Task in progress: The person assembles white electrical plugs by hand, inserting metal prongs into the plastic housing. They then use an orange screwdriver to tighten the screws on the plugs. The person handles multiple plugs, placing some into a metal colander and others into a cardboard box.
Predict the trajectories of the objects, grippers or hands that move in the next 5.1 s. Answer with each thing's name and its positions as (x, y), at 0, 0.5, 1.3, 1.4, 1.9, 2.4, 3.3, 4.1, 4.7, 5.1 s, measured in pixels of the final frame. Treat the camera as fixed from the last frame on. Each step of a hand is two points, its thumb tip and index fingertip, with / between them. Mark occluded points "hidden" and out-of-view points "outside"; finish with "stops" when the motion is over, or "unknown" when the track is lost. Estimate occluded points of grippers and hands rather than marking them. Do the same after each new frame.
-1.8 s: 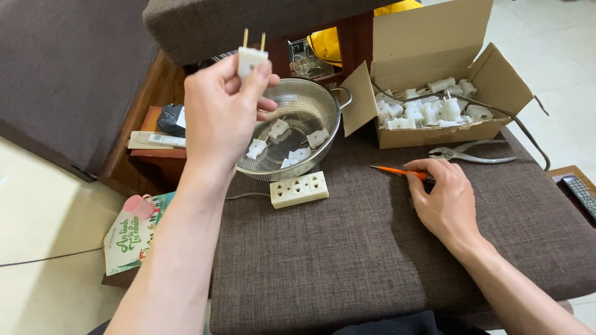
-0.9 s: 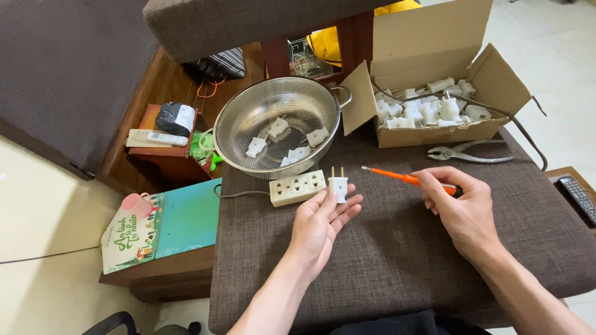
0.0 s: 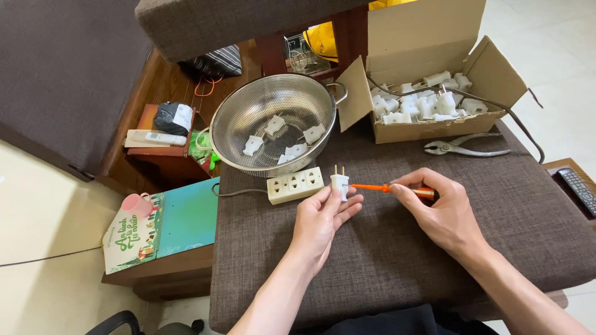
orange screwdriver: (390, 189) (391, 190) (388, 192) (388, 191) (389, 189) (389, 190) (407, 174) (399, 176) (401, 172) (406, 167)
white two-pin plug: (340, 185) (342, 185) (339, 180) (339, 181) (340, 182) (339, 183) (304, 148) (272, 154) (255, 158) (255, 158)
white two-pin plug: (296, 151) (296, 151) (296, 151) (296, 151) (296, 151) (296, 151) (296, 151) (296, 151) (329, 137) (347, 179)
left hand: (339, 187)/(343, 181) (335, 187)/(345, 186) (338, 186)/(334, 174) (338, 187)/(334, 174) (338, 188)/(335, 175) (339, 188)/(334, 174) (310, 154)/(302, 138) (294, 156)/(295, 146) (322, 135)/(326, 114) (352, 183)/(356, 173)
right hand: (393, 189)/(392, 183) (395, 189)/(393, 186) (399, 189)/(396, 191) (400, 188)/(397, 190) (393, 188)/(392, 182) (400, 185)/(397, 192) (423, 168)/(414, 180) (409, 174)/(406, 173) (417, 167)/(409, 168) (422, 170)/(415, 165)

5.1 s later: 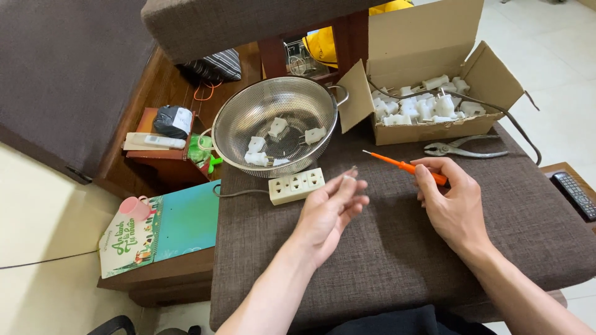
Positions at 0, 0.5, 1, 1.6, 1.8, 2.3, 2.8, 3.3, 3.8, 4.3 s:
orange screwdriver: (405, 167) (412, 172) (398, 183) (399, 182) (399, 182) (398, 183) (399, 182) (400, 183) (406, 176) (406, 178)
left hand: (352, 182)/(355, 173) (344, 174)/(358, 175) (344, 180)/(352, 176) (348, 181)/(344, 170) (349, 182)/(342, 169) (350, 181)/(343, 168) (351, 181)/(345, 174) (351, 182)/(345, 175) (359, 182)/(354, 173) (357, 182)/(356, 175)
right hand: (420, 169)/(413, 164) (426, 167)/(421, 173) (410, 176)/(407, 180) (408, 177)/(409, 178) (411, 175)/(409, 178) (416, 173)/(411, 185) (422, 168)/(407, 171) (421, 170)/(407, 169) (420, 172)/(424, 154) (422, 162)/(418, 169)

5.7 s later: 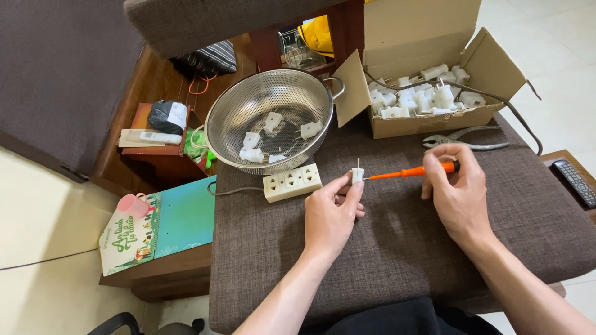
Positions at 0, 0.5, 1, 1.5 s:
right hand: (428, 156)/(428, 158) (427, 156)/(427, 155) (428, 153)/(427, 163) (440, 153)/(439, 162)

